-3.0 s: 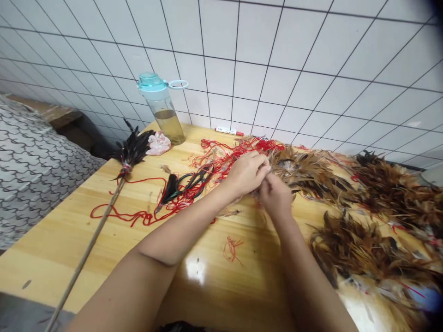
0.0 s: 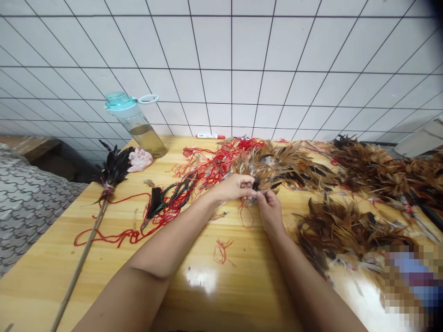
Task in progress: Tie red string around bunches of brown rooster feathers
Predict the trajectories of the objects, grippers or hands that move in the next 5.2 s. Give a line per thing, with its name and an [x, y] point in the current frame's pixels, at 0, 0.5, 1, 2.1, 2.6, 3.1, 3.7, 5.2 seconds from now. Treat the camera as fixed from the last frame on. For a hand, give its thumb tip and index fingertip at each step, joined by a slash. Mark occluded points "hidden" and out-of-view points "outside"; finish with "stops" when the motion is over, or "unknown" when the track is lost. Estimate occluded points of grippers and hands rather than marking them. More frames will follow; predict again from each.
left hand: [261, 195]/[251, 193] [256, 187]/[252, 185] [258, 189]/[254, 186] [260, 195]/[258, 190] [260, 189]/[254, 189] [262, 195]/[257, 193] [262, 185]/[260, 189] [263, 182]/[257, 186]

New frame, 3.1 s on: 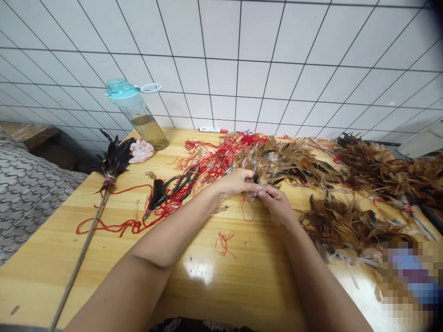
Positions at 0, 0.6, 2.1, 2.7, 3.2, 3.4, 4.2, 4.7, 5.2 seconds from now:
bunch of brown rooster feathers: [260, 176] [268, 176] [262, 173] [261, 173] [264, 176] [266, 178] [268, 185] stops
left hand: [266, 190]/[260, 188] [266, 180]/[263, 184] [267, 177]/[260, 181] [268, 180]/[260, 181] [267, 186]/[257, 187] [272, 186]/[265, 187] [254, 188]/[252, 190] [271, 186]/[261, 188] [273, 194]/[266, 193]
right hand: [258, 191]/[256, 195] [267, 185]/[265, 190] [261, 187]/[259, 190] [263, 186]/[261, 189] stops

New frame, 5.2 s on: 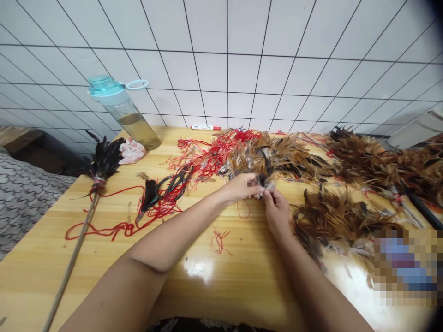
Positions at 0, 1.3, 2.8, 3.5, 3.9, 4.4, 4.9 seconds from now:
left hand: [267, 190]/[260, 189] [265, 193]/[260, 191] [265, 194]/[262, 190] [260, 182]/[257, 183] [264, 187]/[260, 189] [264, 195]/[258, 196] [268, 194]/[260, 192]
right hand: [265, 191]/[261, 194] [261, 194]/[257, 197] [260, 192]/[258, 198] [258, 193]/[257, 198] [258, 195]/[256, 198] [258, 196]/[259, 200] [260, 193]/[259, 200]

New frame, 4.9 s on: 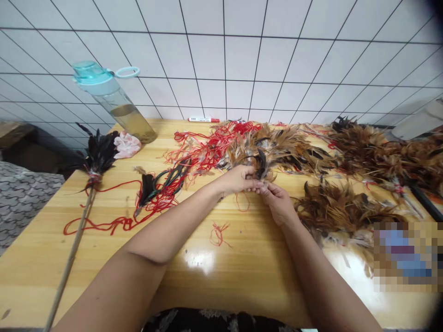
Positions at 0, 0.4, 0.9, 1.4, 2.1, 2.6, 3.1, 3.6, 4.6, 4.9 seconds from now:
left hand: [268, 187]/[260, 185] [261, 174]/[254, 176] [267, 177]/[260, 180] [267, 177]/[262, 180] [265, 180]/[257, 181] [266, 187]/[257, 186] [270, 185]/[264, 184] [268, 180]/[261, 183] [265, 172]/[260, 175] [267, 177]/[261, 180]
right hand: [260, 186]/[259, 193] [264, 184]/[259, 187] [261, 186]/[260, 190] [260, 186]/[259, 188] [262, 185]/[261, 183] [258, 189]/[259, 191] [264, 184]/[263, 192] [263, 186]/[258, 190] [263, 186]/[262, 190] [263, 186]/[262, 191]

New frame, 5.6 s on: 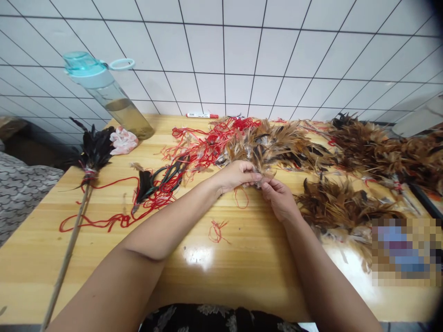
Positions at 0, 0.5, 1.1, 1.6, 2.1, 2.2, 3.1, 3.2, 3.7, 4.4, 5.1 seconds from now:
left hand: [265, 179]/[257, 180] [263, 175]/[262, 174] [252, 179]/[253, 181] [262, 168]/[256, 169] [268, 181]/[263, 177] [268, 181]/[262, 178] [262, 169]/[256, 170] [262, 170]/[256, 172] [267, 180]/[261, 178] [261, 177]/[259, 176] [264, 183]/[261, 182]
right hand: [262, 183]/[259, 185] [267, 179]/[265, 186] [273, 176]/[272, 180] unknown

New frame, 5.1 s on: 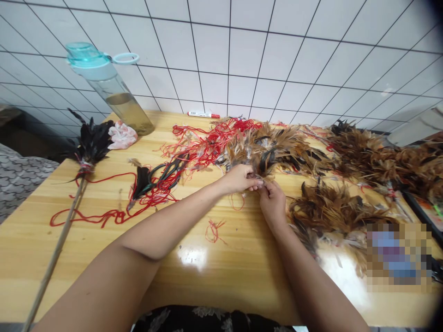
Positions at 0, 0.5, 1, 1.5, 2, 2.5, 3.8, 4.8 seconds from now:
left hand: [263, 184]/[260, 184] [261, 180]/[258, 180] [265, 189]/[261, 187] [262, 172]/[258, 174] [264, 172]/[260, 174] [266, 176]/[261, 178] [269, 186]/[262, 185] [250, 200]/[246, 196]
right hand: [261, 185]/[256, 190] [260, 183]/[257, 184] [257, 185]/[257, 190] [260, 184]/[259, 185] [260, 184]/[259, 187] [258, 184]/[258, 188] [260, 183]/[259, 192] [274, 176]/[274, 182]

